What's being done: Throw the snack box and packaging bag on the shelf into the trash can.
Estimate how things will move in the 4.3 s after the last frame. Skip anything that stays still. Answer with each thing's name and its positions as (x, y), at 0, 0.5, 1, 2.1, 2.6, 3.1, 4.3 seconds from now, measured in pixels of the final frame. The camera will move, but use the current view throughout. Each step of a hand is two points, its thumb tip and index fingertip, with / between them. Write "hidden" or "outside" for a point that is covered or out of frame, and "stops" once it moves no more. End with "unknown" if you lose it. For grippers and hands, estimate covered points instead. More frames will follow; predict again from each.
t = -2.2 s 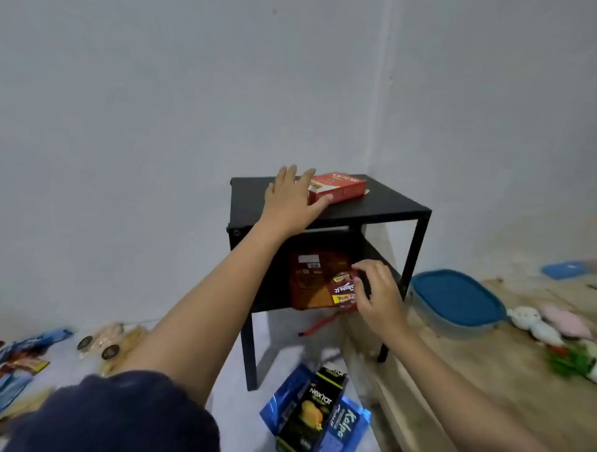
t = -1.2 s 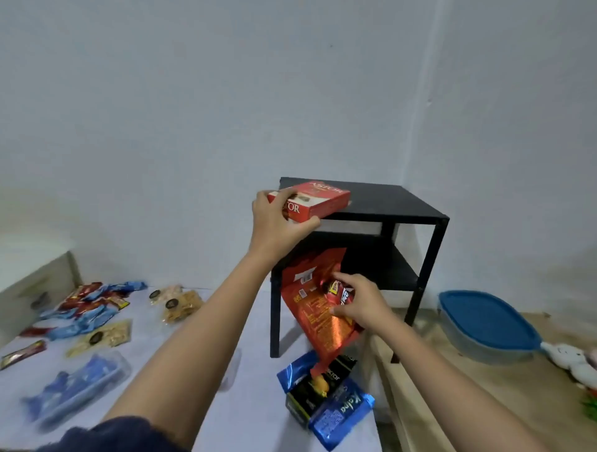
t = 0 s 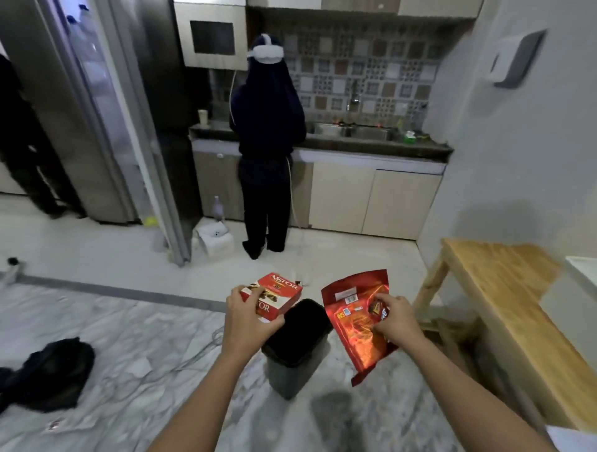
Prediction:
red Astor snack box: (273, 294) (288, 306) (285, 335) hidden hidden hidden hidden
red-orange packaging bag: (359, 320) (320, 301) (301, 332) hidden hidden hidden hidden
left hand: (285, 317)/(263, 287) (296, 316)/(283, 302) (294, 340)/(283, 326) (501, 309)/(491, 277) unknown
right hand: (371, 330)/(375, 297) (325, 300)/(326, 291) (309, 325)/(310, 321) (583, 369)/outside unknown

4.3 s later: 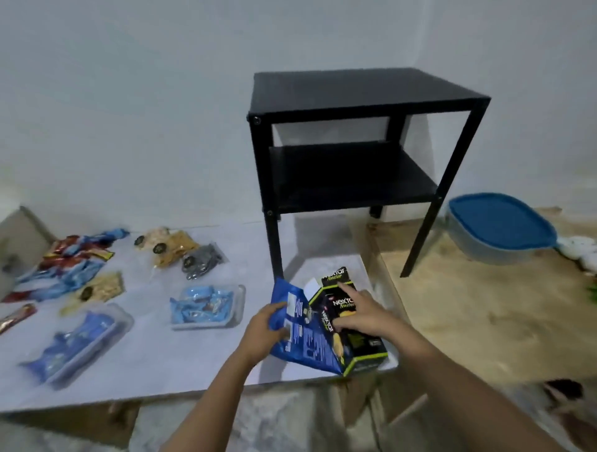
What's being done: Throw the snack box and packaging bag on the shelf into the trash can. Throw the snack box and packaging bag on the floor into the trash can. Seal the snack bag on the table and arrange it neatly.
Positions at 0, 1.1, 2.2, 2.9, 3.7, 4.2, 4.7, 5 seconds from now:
black Nextar snack box: (349, 323) outside outside outside hidden hidden hidden hidden
blue Kalpa packaging bag: (300, 329) hidden outside hidden hidden hidden hidden hidden
right hand: (332, 327)/(335, 279) outside outside outside outside outside (91, 258)/(118, 236) (131, 286)/(138, 264)

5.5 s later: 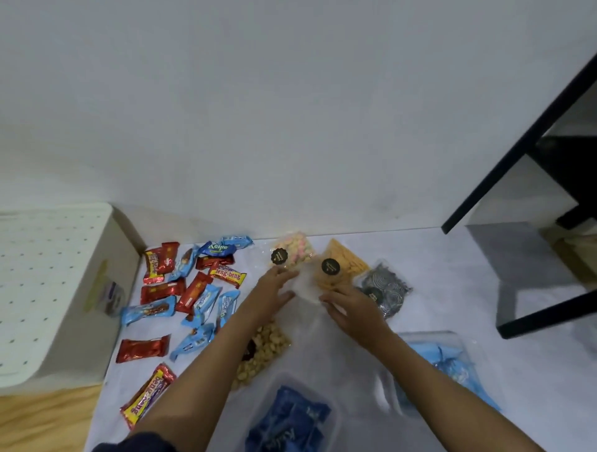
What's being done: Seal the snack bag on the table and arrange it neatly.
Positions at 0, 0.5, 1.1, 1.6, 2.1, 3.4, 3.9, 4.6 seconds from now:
zip bag of orange snacks: (328, 268) (341, 264) (343, 270) (337, 270) (334, 272) (326, 273) (330, 278) (325, 287)
left hand: (296, 291)/(299, 269) (312, 239)/(317, 240) (317, 240)/(323, 244) (311, 237)/(317, 241) (308, 242)/(314, 245) (305, 236)/(312, 237) (322, 237)/(321, 253) (312, 258)/(319, 264)
right hand: (326, 301)/(322, 302) (373, 244)/(370, 240) (370, 250)/(371, 253) (352, 243)/(356, 245) (335, 239)/(335, 244) (339, 248)/(341, 245) (334, 257)/(334, 257) (325, 271)/(327, 274)

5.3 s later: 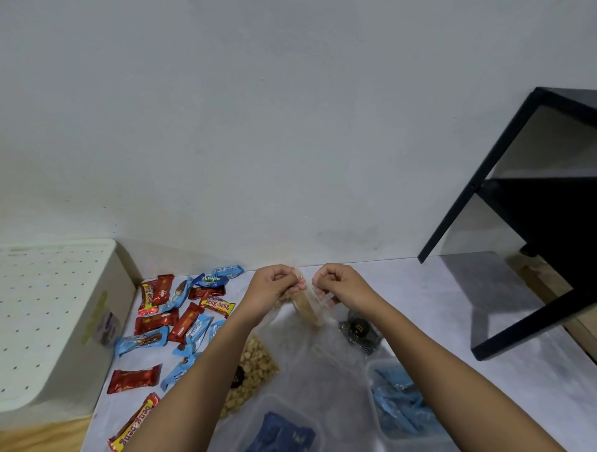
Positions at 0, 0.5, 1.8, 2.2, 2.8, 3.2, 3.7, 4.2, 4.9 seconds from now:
zip bag of orange snacks: (306, 306) (310, 309) (378, 248) (375, 255) (369, 259) stops
zip bag of dark snacks: (361, 332) (361, 332) (361, 332) (361, 332) (361, 332) (355, 325) (337, 303) (346, 312) (345, 321)
left hand: (297, 276)/(303, 280) (303, 280)/(308, 283) (354, 239)/(357, 242) (351, 241)/(351, 241) (342, 342)/(339, 314) (325, 326)/(326, 313) (354, 273)/(367, 264) (332, 278)/(333, 277) (327, 280)/(333, 284)
right hand: (316, 283)/(314, 285) (323, 303)/(319, 294) (393, 239)/(393, 235) (388, 240)/(388, 236) (375, 339)/(365, 307) (362, 339)/(362, 302) (352, 299)/(357, 294) (367, 284)/(364, 279) (379, 289)/(382, 295)

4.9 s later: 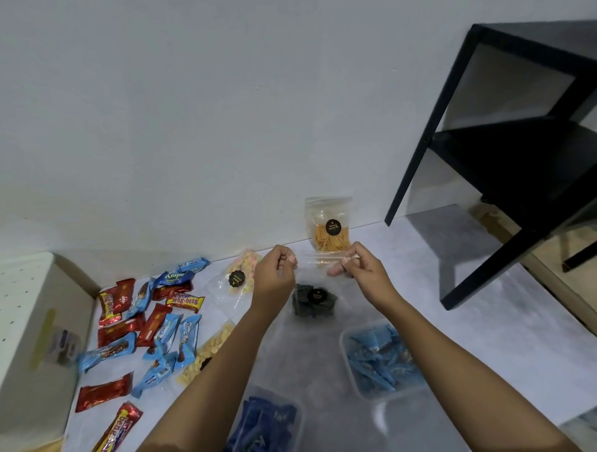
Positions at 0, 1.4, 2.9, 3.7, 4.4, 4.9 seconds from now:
zip bag of dark snacks: (314, 295) (317, 298) (316, 296) (310, 294) (326, 282) (347, 250)
left hand: (289, 258)/(295, 261) (295, 263)/(302, 265) (307, 269)/(306, 269) (302, 273)/(306, 273) (314, 240)/(309, 230) (321, 211)/(322, 209)
right hand: (343, 259)/(345, 264) (311, 258)/(307, 262) (324, 273)/(321, 264) (338, 283)/(337, 286) (366, 251)/(357, 249) (363, 202)/(361, 198)

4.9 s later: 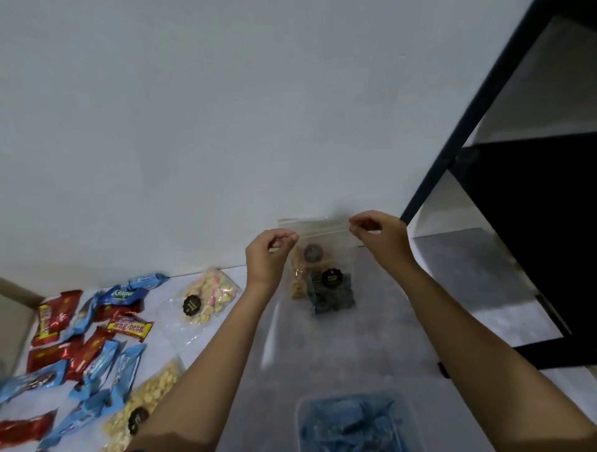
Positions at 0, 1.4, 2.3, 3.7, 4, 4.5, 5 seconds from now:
zip bag of pale yellow snacks: (142, 409) (156, 423) (190, 369) (245, 373) stops
left hand: (295, 237)/(296, 235) outside (131, 375)/(129, 366) (221, 333)/(225, 344) (216, 335)/(223, 340) (223, 339)/(233, 344) (220, 342)/(227, 344)
right hand: (352, 228)/(350, 223) (113, 449)/(85, 412) (194, 333)/(191, 333) (254, 341)/(253, 351) (247, 341)/(247, 349) (228, 345)/(238, 348) (259, 346)/(253, 345)

